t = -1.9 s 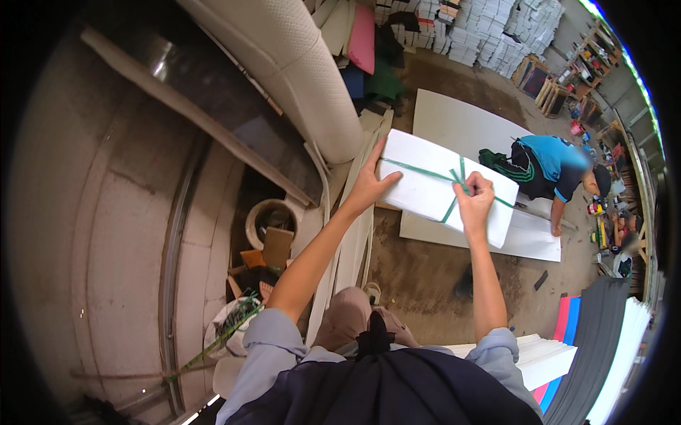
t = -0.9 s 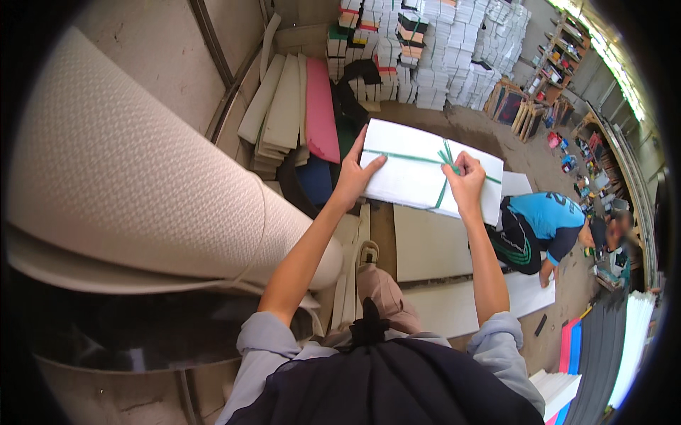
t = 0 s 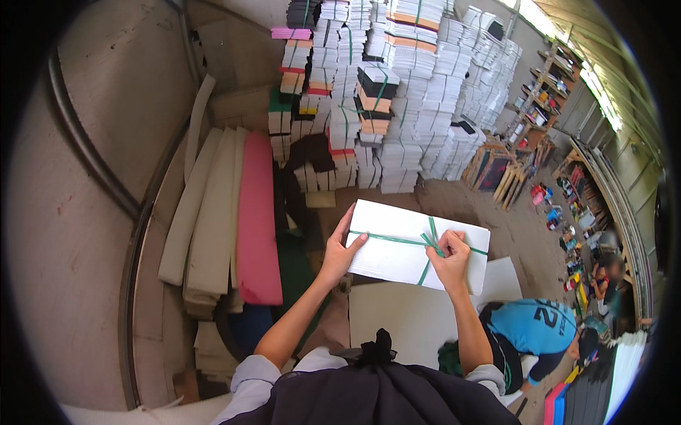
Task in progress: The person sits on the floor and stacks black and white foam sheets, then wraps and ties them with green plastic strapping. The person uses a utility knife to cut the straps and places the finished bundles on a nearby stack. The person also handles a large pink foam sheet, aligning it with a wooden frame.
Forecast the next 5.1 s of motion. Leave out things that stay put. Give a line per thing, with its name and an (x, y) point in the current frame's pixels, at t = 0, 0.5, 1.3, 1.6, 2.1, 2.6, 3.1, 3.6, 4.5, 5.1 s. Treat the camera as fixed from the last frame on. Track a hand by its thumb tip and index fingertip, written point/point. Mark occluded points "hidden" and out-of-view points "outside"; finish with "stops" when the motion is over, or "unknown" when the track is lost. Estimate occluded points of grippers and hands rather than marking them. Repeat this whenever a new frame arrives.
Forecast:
strapped bundle of white and black foam sheets: (416, 246) (405, 158) (393, 74) (394, 68) (386, 69) (386, 68) (383, 64) (370, 68) stops
left hand: (369, 235)/(355, 205) (369, 111)/(370, 106) (381, 44)/(377, 44) (379, 38)/(371, 41) (369, 41)/(366, 41) (376, 42)/(368, 40) (374, 39)/(372, 35) (355, 102)/(345, 101) (352, 275)/(348, 275) (289, 271)/(285, 272)
right hand: (430, 249)/(444, 253) (417, 129)/(425, 127) (399, 35)/(400, 34) (388, 29)/(389, 27) (380, 37)/(382, 37) (395, 42)/(394, 41) (396, 42)/(393, 40) (370, 96)/(368, 100) (322, 186)/(326, 191) (267, 196)/(267, 197)

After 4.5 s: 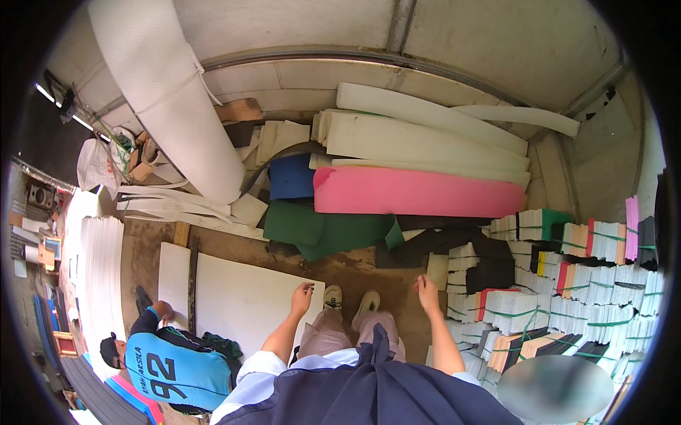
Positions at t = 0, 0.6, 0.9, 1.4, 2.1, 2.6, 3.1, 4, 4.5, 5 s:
large pink foam sheet: (417, 192) (417, 192) (402, 226) (398, 242) (395, 239) (388, 136) (332, 118) (247, 150) (272, 155) (316, 169)
left hand: (309, 287)/(311, 284) (333, 223)/(334, 218) (361, 191)/(365, 175) (360, 193)/(363, 180) (346, 202)/(349, 196) (336, 145)/(302, 137) (283, 198)/(283, 173) (233, 381)/(222, 332) (304, 332)/(298, 295) (325, 274)/(295, 263)
right hand: (421, 277)/(416, 281) (433, 209)/(433, 209) (418, 188)/(420, 176) (421, 199)/(422, 189) (438, 209)/(435, 204) (450, 125)/(445, 115) (468, 163)/(458, 155) (447, 187)/(447, 166) (410, 204)/(412, 161) (445, 150)/(437, 139)

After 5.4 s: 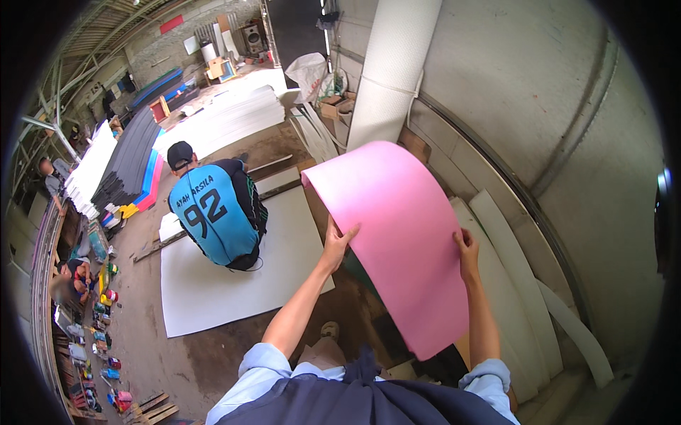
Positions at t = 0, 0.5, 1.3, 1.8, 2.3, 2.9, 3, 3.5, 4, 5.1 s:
large pink foam sheet: (399, 228) (361, 169) (388, 206) (384, 162) (398, 157) (421, 270) (419, 275) (419, 287) (423, 282) (405, 260)
orange foam sheet: (464, 348) (464, 348) (464, 348) (464, 348) (464, 348) (464, 348) (464, 348) (464, 348) (455, 264) (431, 235)
left hand: (358, 227)/(342, 206) (336, 181)/(325, 169) (349, 216)/(346, 213) (335, 161)/(339, 163) (355, 150)/(348, 150) (391, 239)/(403, 214) (392, 244)/(403, 226) (411, 271)/(415, 266) (420, 270)/(424, 265) (400, 252)/(404, 251)
right hand: (454, 233)/(454, 229) (417, 216)/(420, 214) (391, 176)/(395, 169) (412, 146)/(418, 142) (458, 169)/(461, 173) (452, 263)/(456, 260) (455, 277)/(459, 274) (457, 324)/(459, 323) (450, 302)/(455, 296) (419, 270)/(421, 271)

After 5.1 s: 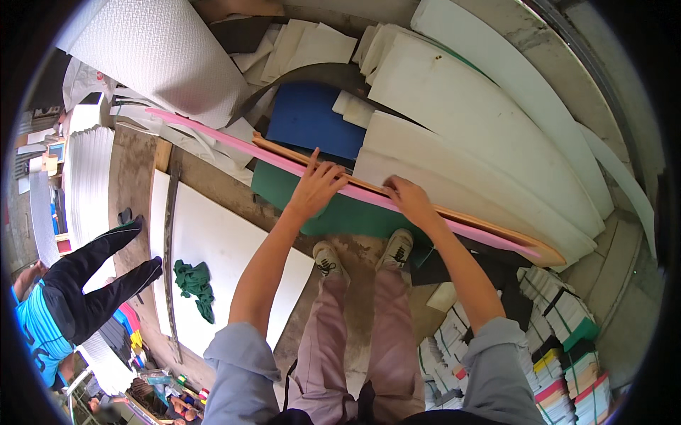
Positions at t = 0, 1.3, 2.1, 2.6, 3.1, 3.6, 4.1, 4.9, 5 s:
large pink foam sheet: (351, 191) (367, 216) (381, 202) (359, 230) (213, 235) (226, 231) (275, 220) (256, 240) (257, 233)
orange foam sheet: (372, 188) (383, 198) (406, 179) (367, 228) hidden (56, 360) (78, 296) (84, 269) (85, 247)
long white foam sheet: (458, 189) (458, 189) (448, 188) (410, 211) (177, 237) (246, 273) (338, 279) (295, 224) (300, 223)
left hand: (335, 184)/(339, 179) (341, 201)/(348, 187) (355, 178)/(360, 164) (339, 216)/(343, 201) (198, 221)/(180, 205) (208, 237)/(209, 218) (241, 229)/(267, 208) (243, 204)/(263, 157) (242, 200)/(255, 160)
right hand: (387, 191)/(390, 186) (407, 228)/(411, 216) (427, 186)/(428, 174) (412, 213)/(413, 200) (294, 227)/(305, 200) (322, 263)/(325, 218) (361, 276)/(360, 218) (351, 226)/(354, 175) (338, 224)/(346, 181)

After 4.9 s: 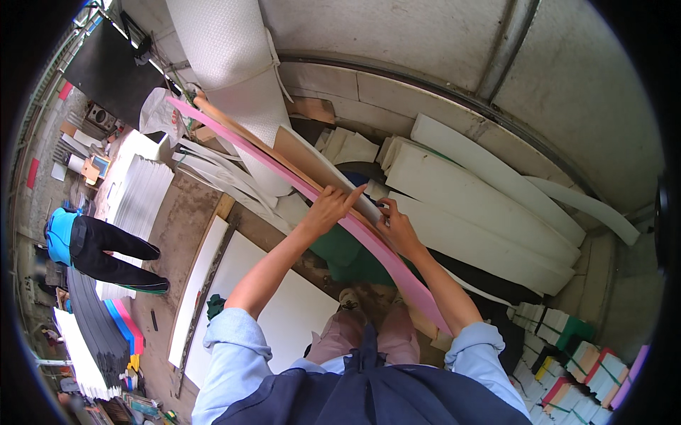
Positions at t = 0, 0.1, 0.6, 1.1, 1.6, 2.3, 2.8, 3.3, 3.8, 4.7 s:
large pink foam sheet: (346, 221) (346, 219) (342, 213) (329, 220) (321, 229) (398, 239) (393, 214) (392, 218) (380, 231) (386, 221)
orange foam sheet: (319, 187) (318, 184) (316, 183) (308, 182) (332, 189) (374, 222) (369, 228) (384, 242) stops
long white foam sheet: (367, 207) (368, 209) (365, 212) (348, 205) (329, 190) (376, 193) (373, 199) (428, 235) stops
left hand: (343, 207)/(359, 188) (343, 205)/(355, 189) (336, 203)/(345, 186) (326, 207)/(328, 186) (298, 183)/(281, 170) (311, 185)/(300, 184) (328, 171)/(311, 171) (339, 184)/(338, 174) (339, 218)/(339, 210) (351, 201)/(353, 194)
right hand: (382, 219)/(384, 199) (377, 219)/(381, 202) (373, 247)/(372, 221) (360, 237)/(359, 219) (367, 228)/(365, 215) (415, 242)/(417, 233) (413, 218)/(414, 211) (416, 228)/(417, 223) (413, 236)/(413, 232) (418, 235)/(420, 231)

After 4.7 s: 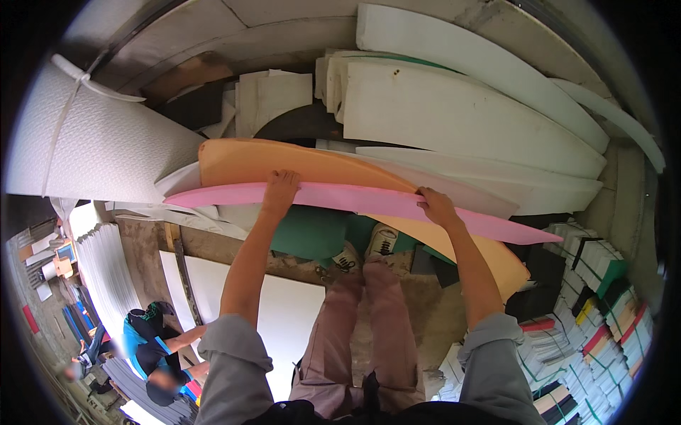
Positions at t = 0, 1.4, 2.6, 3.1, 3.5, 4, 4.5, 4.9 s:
large pink foam sheet: (362, 200) (376, 274) (375, 220) (367, 214) (364, 220) (346, 266) (315, 373) outside
orange foam sheet: (367, 176) (367, 176) (370, 188) (368, 181) (366, 198) (359, 231) (318, 195) (270, 188)
long white foam sheet: (426, 181) (426, 181) (426, 181) (426, 181) (423, 193) (366, 252) (326, 353) outside
left hand: (298, 189)/(295, 178) (308, 244)/(296, 228) (333, 197)/(330, 180) (319, 202)/(314, 180) (325, 214)/(320, 196) (305, 268)/(297, 253) (264, 365)/(240, 369) (223, 418)/outside
right hand: (417, 204)/(417, 195) (459, 280)/(466, 272) (428, 229)/(435, 215) (418, 204)/(420, 186) (418, 212)/(417, 193) (435, 260)/(437, 243) (473, 335)/(481, 333) (432, 413)/outside

